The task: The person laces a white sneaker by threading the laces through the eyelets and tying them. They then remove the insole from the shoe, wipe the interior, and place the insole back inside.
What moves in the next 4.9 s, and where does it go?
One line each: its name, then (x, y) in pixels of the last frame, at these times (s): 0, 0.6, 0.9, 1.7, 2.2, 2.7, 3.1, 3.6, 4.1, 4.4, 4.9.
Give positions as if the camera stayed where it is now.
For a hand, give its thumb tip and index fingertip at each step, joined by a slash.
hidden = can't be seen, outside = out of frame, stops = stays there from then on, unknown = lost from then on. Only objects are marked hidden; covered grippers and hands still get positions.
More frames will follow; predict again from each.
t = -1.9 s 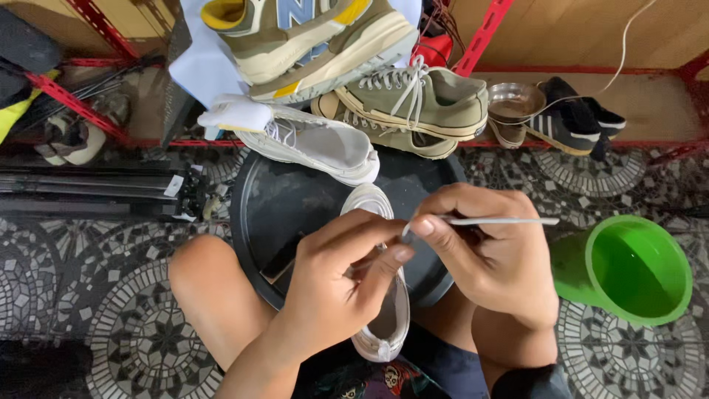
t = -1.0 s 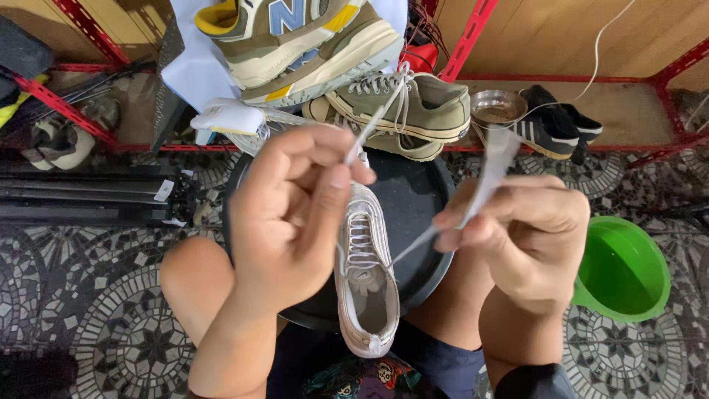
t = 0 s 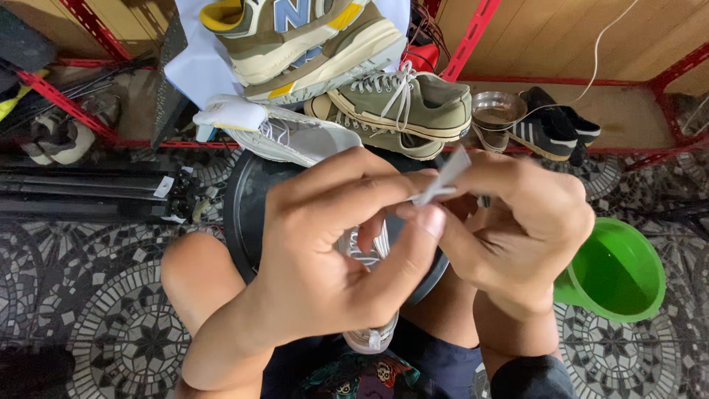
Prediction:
white shoelace: (427, 196) (405, 190) (405, 196) (414, 191) (402, 178) (366, 238) (365, 269) (366, 267) (365, 271) (365, 271) (365, 263)
left hand: (437, 215)/(439, 200) (411, 193)/(388, 125) (392, 193)/(407, 166) (424, 189)/(438, 159) (364, 169)/(372, 171) (225, 188)/(238, 195) (250, 243)/(248, 230) (343, 274)/(342, 272) (320, 275)/(316, 284) (326, 265)/(321, 280) (356, 287)/(356, 270)
right hand: (418, 198)/(444, 176) (409, 191)/(431, 192) (403, 186)/(415, 185) (428, 161)/(431, 161) (443, 179)/(449, 179) (532, 183)/(527, 191) (431, 246)/(430, 229) (391, 269)/(387, 267) (407, 270)/(408, 272) (408, 250)/(411, 265) (375, 291)/(375, 261)

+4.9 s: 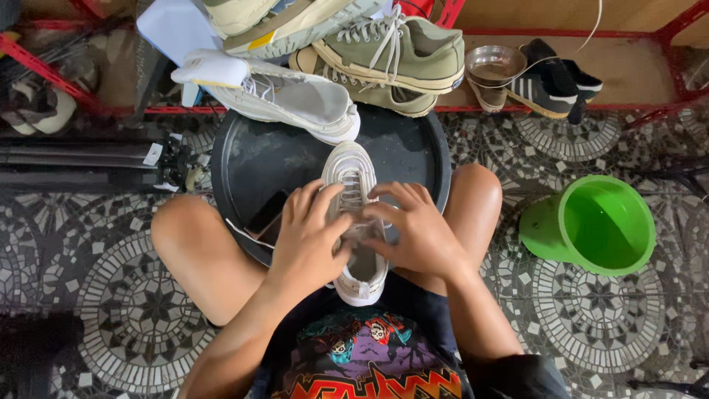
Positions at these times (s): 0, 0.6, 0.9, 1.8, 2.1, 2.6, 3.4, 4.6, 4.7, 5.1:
white shoelace: (354, 217) (353, 200) (356, 219) (367, 222) (368, 223) (357, 212) (359, 213) (355, 217) (356, 218) (340, 227)
left hand: (347, 241)/(345, 224) (329, 239)/(304, 236) (253, 177)/(231, 189) (349, 235)/(352, 223) (340, 221)/(350, 225) (349, 208)/(354, 210) (346, 214)/(347, 203) (350, 219)/(348, 213) (349, 220)/(347, 216) (267, 256)/(270, 256)
right hand: (365, 244)/(364, 215) (384, 194)/(378, 201) (436, 166)/(433, 149) (464, 172)/(460, 155) (469, 180)/(466, 181) (424, 193)/(404, 188) (375, 216)/(373, 211) (356, 225)/(352, 212) (354, 229)/(349, 211) (350, 230)/(356, 215)

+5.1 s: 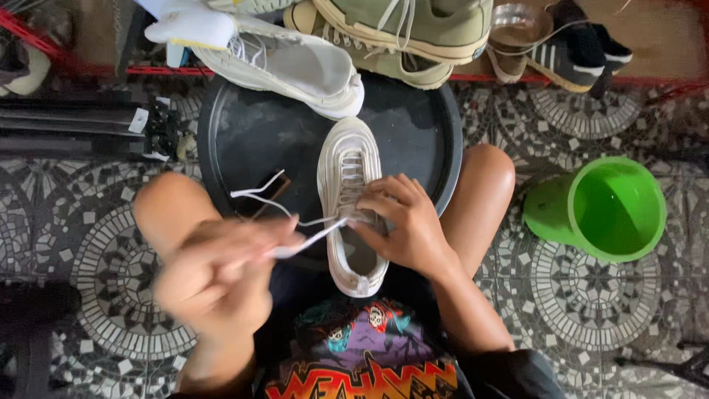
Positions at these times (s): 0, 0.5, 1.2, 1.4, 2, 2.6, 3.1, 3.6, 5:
white shoelace: (338, 224) (339, 228) (334, 220) (327, 226) (318, 226) (323, 234) (327, 235) (343, 220) (352, 224)
left hand: (255, 261)/(258, 261) (212, 300)/(202, 302) (298, 233)/(298, 243) (283, 253)/(297, 252) (240, 305)/(257, 309) (253, 236)/(239, 200) (295, 219)/(314, 229) (337, 225)/(346, 216) (346, 227)/(344, 230)
right hand: (349, 223)/(356, 207) (359, 228)/(358, 209) (353, 230)/(353, 206) (343, 243)/(339, 208) (338, 242)/(337, 216) (360, 220)/(356, 226) (362, 219)/(354, 223) (355, 226)/(350, 219) (363, 229)/(358, 228)

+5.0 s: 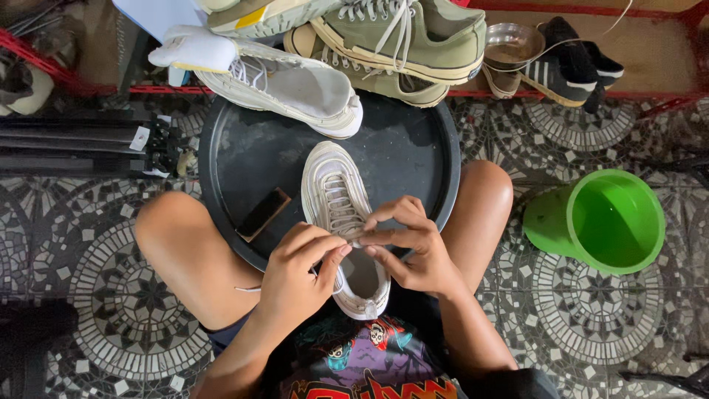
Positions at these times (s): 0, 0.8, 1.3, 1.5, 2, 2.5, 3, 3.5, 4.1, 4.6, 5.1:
white sneaker: (345, 228) (345, 228) (345, 227) (344, 225) (345, 226) (342, 230) (342, 227) (340, 223) (338, 221) (337, 220) (335, 215)
white shoelace: (352, 239) (356, 242) (360, 240) (359, 240) (359, 244) (365, 243) (346, 237) (338, 217) (339, 222) (344, 235) (343, 236)
left hand: (347, 242)/(345, 246) (361, 249)/(355, 250) (350, 241)/(354, 244) (350, 240)/(352, 243) (344, 241)/(346, 236) (334, 270)/(323, 275) (346, 263)/(326, 219) (334, 247)/(329, 193) (330, 223)/(327, 212) (333, 242)/(327, 230) (304, 233)/(310, 232)
right hand: (364, 244)/(359, 243) (364, 247)/(363, 240) (370, 236)/(374, 230) (366, 246)/(372, 240) (395, 243)/(395, 240) (575, 241)/(565, 249) (365, 242)/(369, 232) (358, 241)/(351, 237) (359, 233)/(358, 220) (370, 240)/(369, 239) (373, 247)/(373, 247)

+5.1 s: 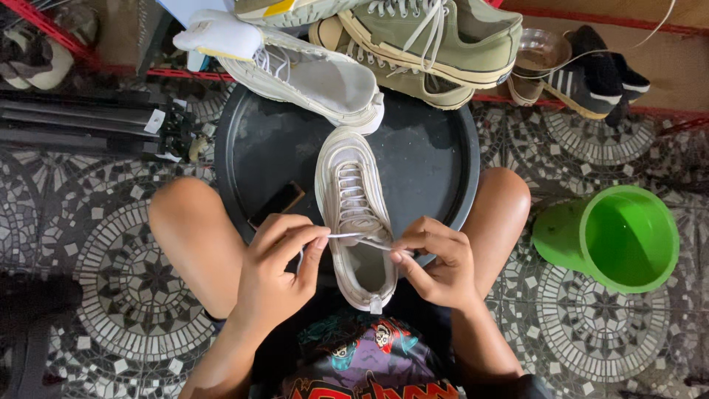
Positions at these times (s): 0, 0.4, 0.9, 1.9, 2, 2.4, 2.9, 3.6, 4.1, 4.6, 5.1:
white shoelace: (359, 237) (365, 236) (358, 234) (366, 235) (367, 234) (372, 231) (374, 235) (373, 233) (363, 234) stops
left hand: (320, 232)/(327, 231) (366, 263)/(381, 239) (392, 297)/(407, 261) (351, 243)/(356, 244) (354, 242)/(357, 244) (362, 235)/(366, 237) (364, 257)/(355, 215) (358, 238)/(368, 241) (326, 235)/(332, 237) (328, 246)/(327, 243) (309, 264)/(314, 278)
right hand: (389, 251)/(389, 250) (410, 257)/(390, 248) (411, 283)/(437, 289) (375, 239)/(372, 233) (374, 240)/(372, 234) (376, 239)/(377, 231) (560, 219)/(555, 211) (382, 234)/(381, 231) (392, 238)/(390, 236) (404, 239)/(406, 241) (420, 233)/(421, 244)

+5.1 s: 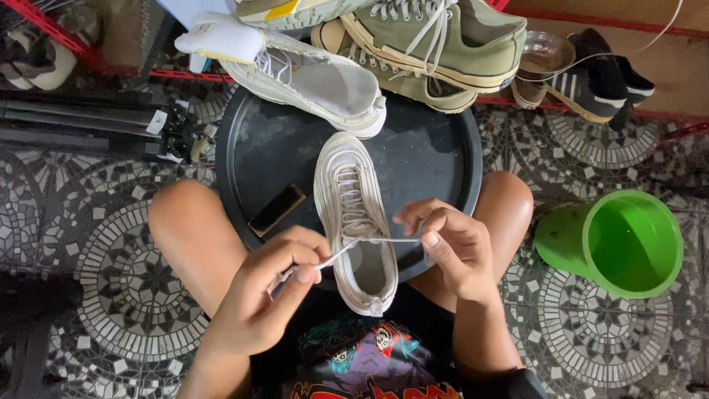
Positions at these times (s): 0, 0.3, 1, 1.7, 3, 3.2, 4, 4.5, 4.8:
white shoelace: (359, 241) (366, 243) (395, 229) (435, 171) (399, 167) (387, 160) (358, 229) stops
left hand: (309, 269)/(314, 283) (300, 298)/(334, 314) (345, 190)/(374, 179) (438, 200)/(445, 171) (422, 179)/(418, 175) (389, 170)/(393, 163) (241, 195)/(243, 187) (346, 242)/(347, 239) (350, 239)/(347, 238)
right hand: (423, 238)/(423, 249) (435, 271)/(429, 276) (439, 194)/(418, 214) (412, 168)/(441, 197) (389, 164)/(386, 147) (390, 163)/(391, 137) (442, 179)/(433, 166) (374, 235)/(369, 232) (376, 231)/(372, 230)

